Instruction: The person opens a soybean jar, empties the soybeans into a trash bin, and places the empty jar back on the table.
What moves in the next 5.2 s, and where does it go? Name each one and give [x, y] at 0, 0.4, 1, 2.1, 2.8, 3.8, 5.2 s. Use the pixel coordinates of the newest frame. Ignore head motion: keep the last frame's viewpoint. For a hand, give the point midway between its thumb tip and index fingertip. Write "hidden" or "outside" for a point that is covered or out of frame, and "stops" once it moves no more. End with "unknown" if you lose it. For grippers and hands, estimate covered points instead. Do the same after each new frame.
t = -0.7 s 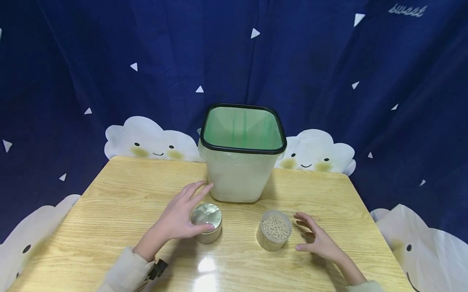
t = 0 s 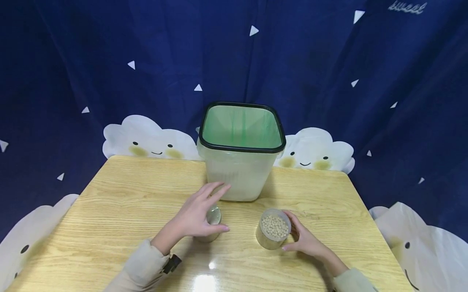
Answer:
left hand: [232, 205] [237, 204] [247, 209] [276, 230] [277, 230] [273, 231] [278, 231]
right hand: [284, 228] [278, 228] [274, 225] [273, 233] stops

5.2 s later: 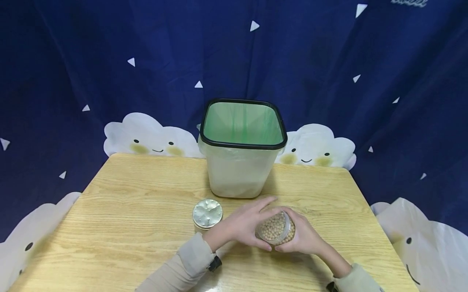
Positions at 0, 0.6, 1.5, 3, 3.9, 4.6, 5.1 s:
clear plastic soybean jar: [279, 229] [279, 228] [284, 228] [303, 229] stops
round clear plastic lid: [272, 226] [272, 224] [270, 220] [262, 234] stops
left hand: [280, 228] [281, 225] [277, 219] [265, 235] [268, 219] [260, 203] [244, 179]
right hand: [276, 227] [276, 227] [282, 227] [302, 225] stops

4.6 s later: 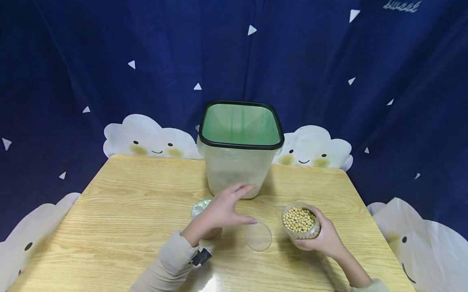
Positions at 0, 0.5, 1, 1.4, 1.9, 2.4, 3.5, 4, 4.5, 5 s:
clear plastic soybean jar: [301, 225] [301, 225] [302, 224] [301, 223] [303, 222] [306, 203] [313, 146] [310, 127] [300, 112] [286, 107]
left hand: [258, 203] [242, 179] [224, 149] [214, 130] stops
right hand: [300, 222] [301, 222] [300, 221] [301, 220] [303, 218] [305, 201] [310, 144] [307, 124] [299, 110] [286, 107]

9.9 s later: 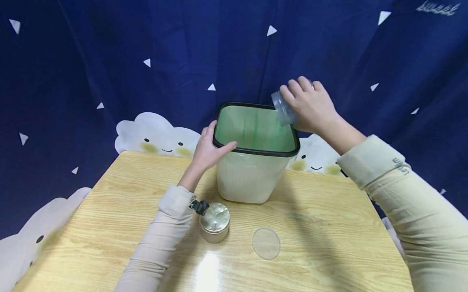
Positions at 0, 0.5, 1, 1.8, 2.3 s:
clear plastic soybean jar: [287, 106] [287, 115] [285, 114] [288, 110] [291, 119]
right hand: [291, 107] [287, 113] [285, 112] [291, 114] [292, 118]

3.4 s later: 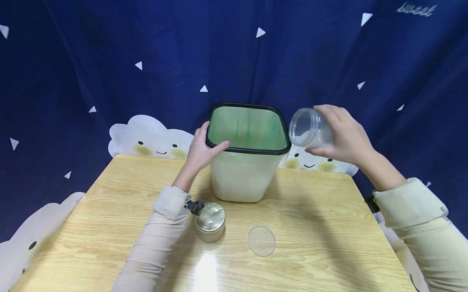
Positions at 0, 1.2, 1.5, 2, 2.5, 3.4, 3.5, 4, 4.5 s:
clear plastic soybean jar: [312, 129] [319, 174] [319, 184] [314, 200] [310, 212] [302, 224] [302, 225] stops
right hand: [313, 130] [321, 175] [320, 185] [316, 197] [311, 208] [304, 219] [305, 220] [305, 228] [313, 220]

